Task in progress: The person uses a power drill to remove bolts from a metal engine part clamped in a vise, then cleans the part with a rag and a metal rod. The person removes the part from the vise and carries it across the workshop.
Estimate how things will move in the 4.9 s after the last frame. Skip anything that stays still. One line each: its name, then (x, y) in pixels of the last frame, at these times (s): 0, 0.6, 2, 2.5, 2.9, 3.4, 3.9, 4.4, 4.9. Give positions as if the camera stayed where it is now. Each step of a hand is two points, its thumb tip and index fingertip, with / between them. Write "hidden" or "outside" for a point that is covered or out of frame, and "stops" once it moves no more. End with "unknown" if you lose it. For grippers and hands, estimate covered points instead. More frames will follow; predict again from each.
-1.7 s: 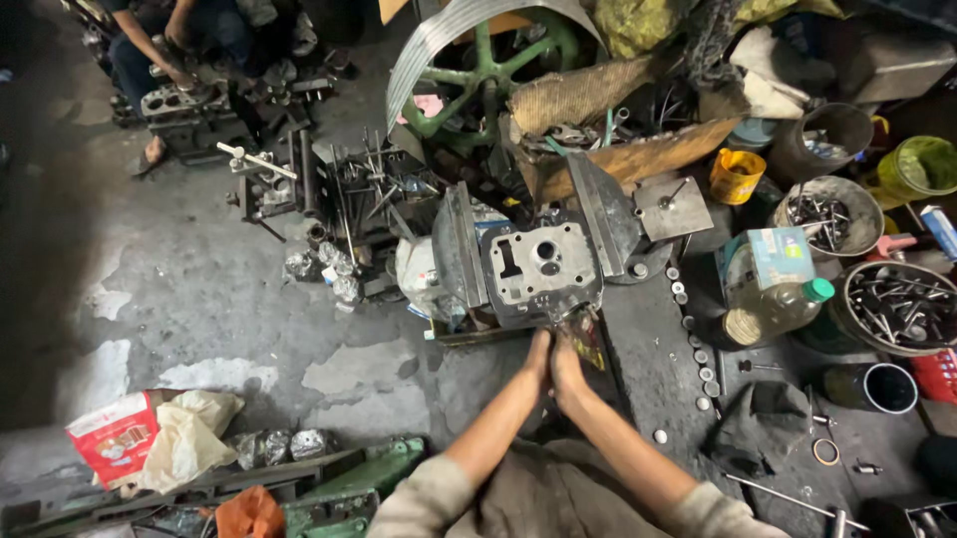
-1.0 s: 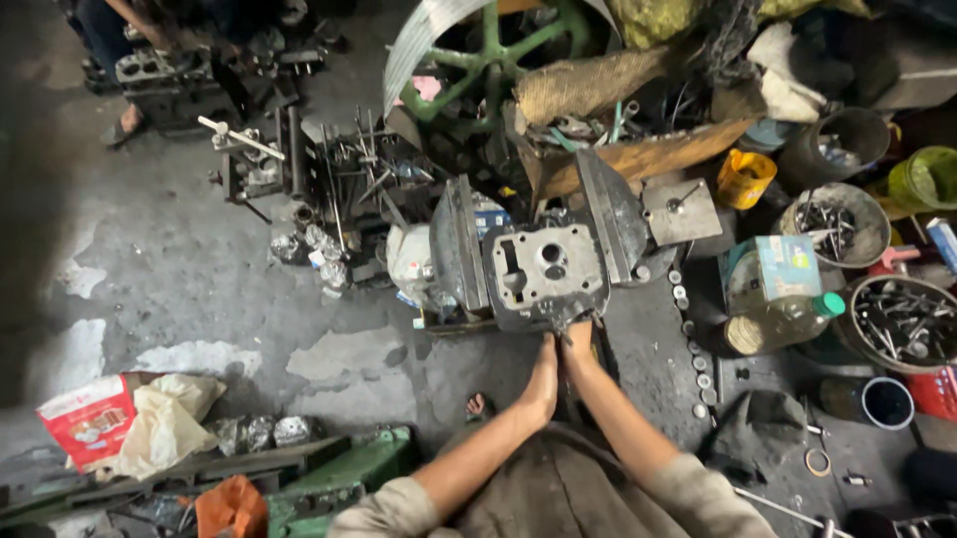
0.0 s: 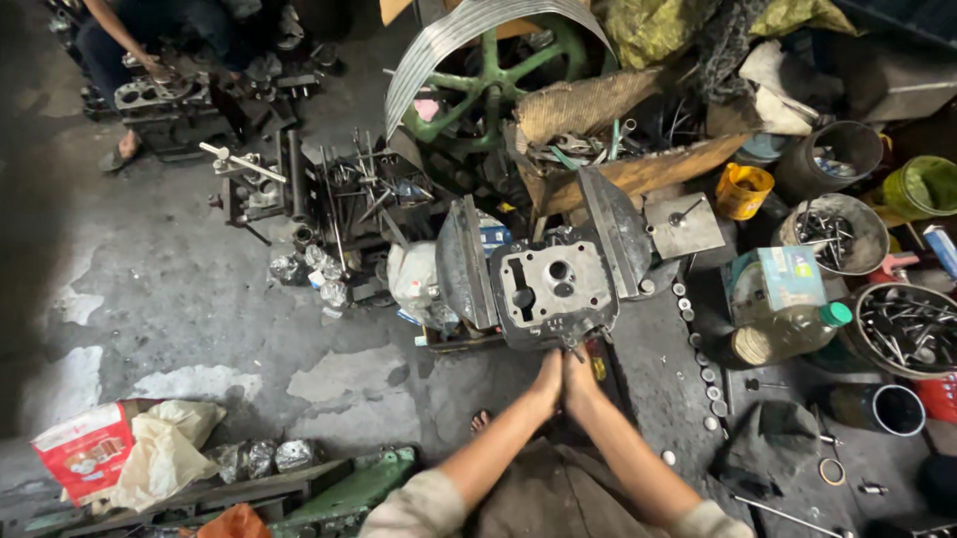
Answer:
left hand: (560, 342)/(587, 358) (557, 347)/(579, 350) (561, 357)/(571, 368) (557, 352)/(572, 360) (549, 363)/(538, 363) (558, 361)/(571, 366) (560, 359)/(564, 368) (562, 358)/(566, 360) (556, 361)/(558, 359)

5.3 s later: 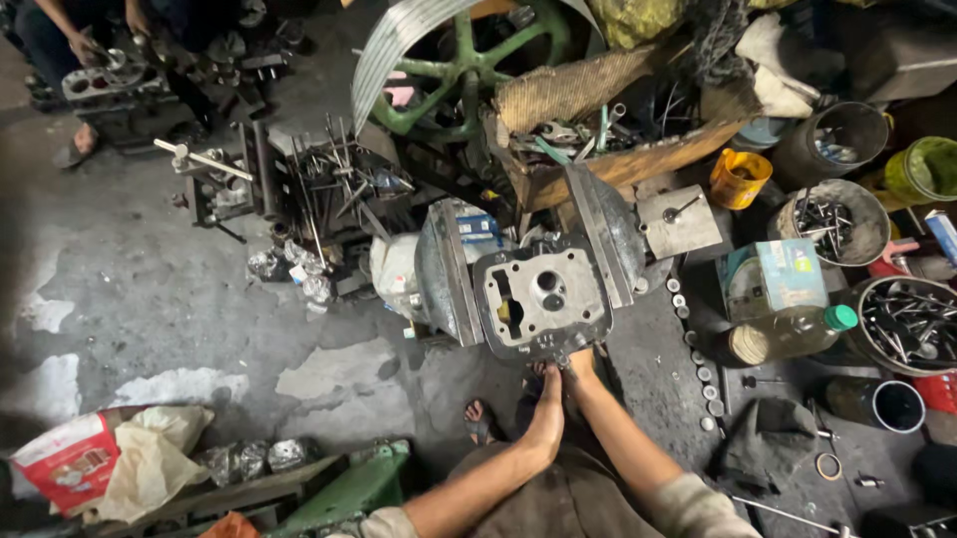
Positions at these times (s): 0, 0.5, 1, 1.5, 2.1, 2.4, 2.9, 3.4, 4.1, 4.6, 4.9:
steel engine valve: (552, 302) (556, 314) (544, 309) (545, 320) (554, 319) (560, 321) stops
right hand: (561, 339)/(548, 338) (561, 356)/(550, 351) (560, 352)/(550, 343) (559, 349)/(546, 343) (565, 351)/(552, 346) (568, 349)/(553, 344) (571, 358)/(555, 354) (568, 361)/(551, 359) (568, 356)/(548, 356) (561, 366)/(544, 368) (564, 364)/(551, 363)

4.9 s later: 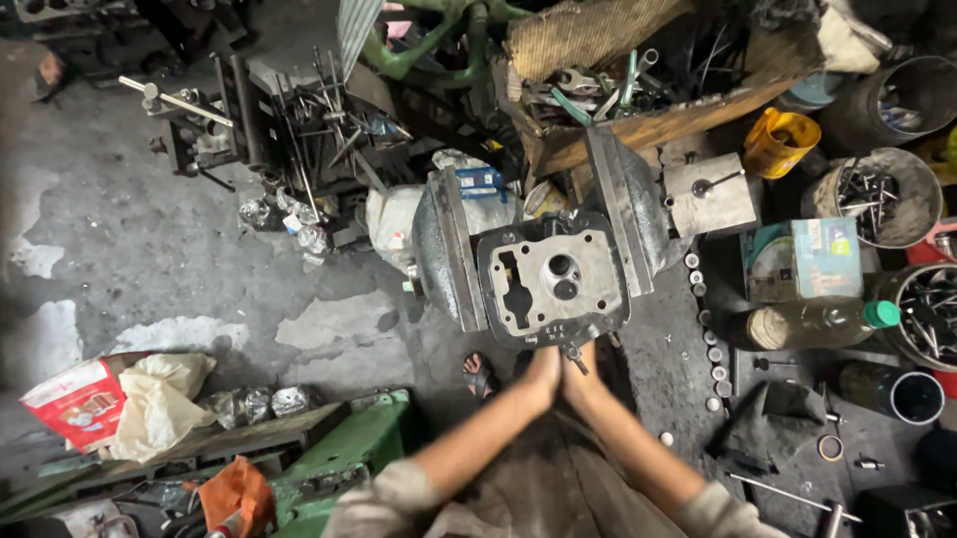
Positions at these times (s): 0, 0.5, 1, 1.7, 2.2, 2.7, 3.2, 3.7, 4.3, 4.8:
steel engine valve: (565, 288) (567, 285) (565, 285) (560, 287) (559, 292) (553, 287) (552, 281) (550, 277) (545, 279) (552, 271)
left hand: (552, 337)/(566, 334) (553, 329)/(567, 332) (549, 331)/(562, 332) (551, 329)/(565, 331) (549, 334)/(563, 335) (549, 354)/(565, 351) (546, 344)/(564, 344) (548, 339)/(559, 340) (548, 352)/(563, 345) (549, 361)/(564, 355)
right hand: (567, 328)/(555, 324) (566, 334)/(551, 335) (557, 325)/(543, 327) (563, 331)/(548, 330) (553, 340)/(542, 340) (558, 332)/(546, 327) (560, 327)/(550, 322) (568, 345)/(552, 333) (577, 331)/(548, 328) (575, 331)/(550, 329)

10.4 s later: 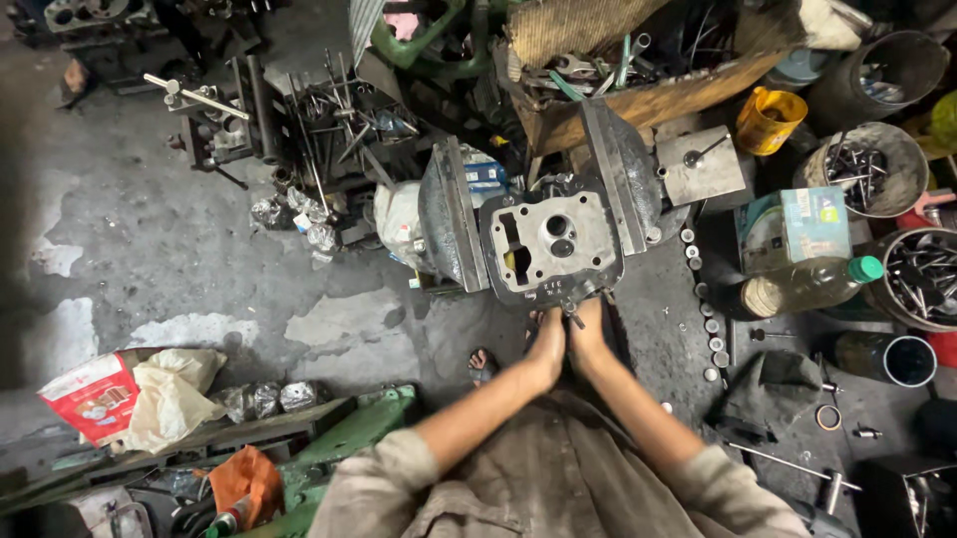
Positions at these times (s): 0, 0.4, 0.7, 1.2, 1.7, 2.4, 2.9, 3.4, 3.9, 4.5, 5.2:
dark grey rag: (767, 393) (767, 393) (767, 393) (767, 393) (767, 393) (767, 393) (767, 393) (767, 393) (767, 393) (767, 393) (785, 409)
steel engine valve: (562, 248) (562, 243) (574, 244) (579, 247) (579, 247) (579, 247) (579, 247) (579, 247) (585, 250) (586, 244) (640, 403)
thin black lapping rod: hidden hidden hidden hidden hidden (526, 368) (735, 244) stops
left hand: (551, 302)/(561, 303) (551, 307)/(560, 298) (557, 296)/(570, 295) (489, 331)/(503, 319) (480, 334)/(491, 324) (523, 312)/(516, 302) (532, 362)/(545, 350) (560, 328)/(577, 294) (582, 282)/(602, 248) (592, 261)/(613, 237) (500, 360)/(513, 333)
right hand: (575, 292)/(559, 292) (568, 293)/(553, 299) (575, 300)/(558, 301) (568, 344)/(564, 328) (544, 341)/(551, 345) (551, 379)/(549, 379) (677, 322)/(723, 304) (643, 313)/(613, 295) (632, 310)/(617, 294) (629, 309)/(607, 297) (827, 483)/(858, 443)

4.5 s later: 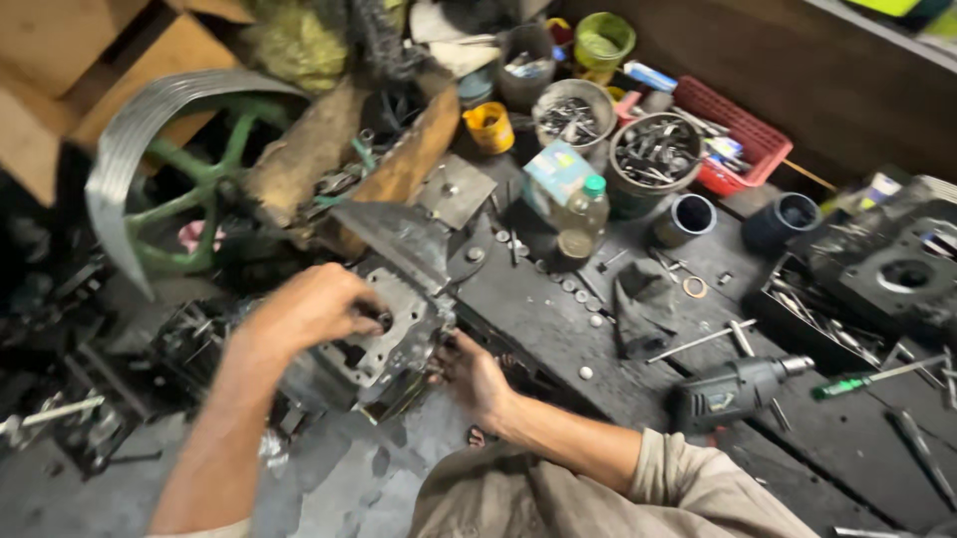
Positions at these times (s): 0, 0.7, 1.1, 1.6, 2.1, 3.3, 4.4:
dark grey rag: (644, 305) (653, 305) (579, 386) (538, 400) (559, 406) (569, 341) (602, 301)
steel engine valve: (383, 318) (489, 396) (566, 453) (553, 449) (515, 430) (526, 406) (507, 470)
left hand: (368, 332)/(375, 304) (312, 459)/(307, 432) (532, 464)/(531, 429) (521, 472)/(512, 438) (485, 460)/(482, 424) (517, 442)/(501, 425) (495, 495)/(480, 472)
right hand: (458, 335)/(437, 338) (662, 342)/(648, 303) (582, 343)/(601, 346) (516, 419)/(525, 405) (526, 426)/(521, 407) (570, 361)/(552, 363) (595, 329)/(571, 331)

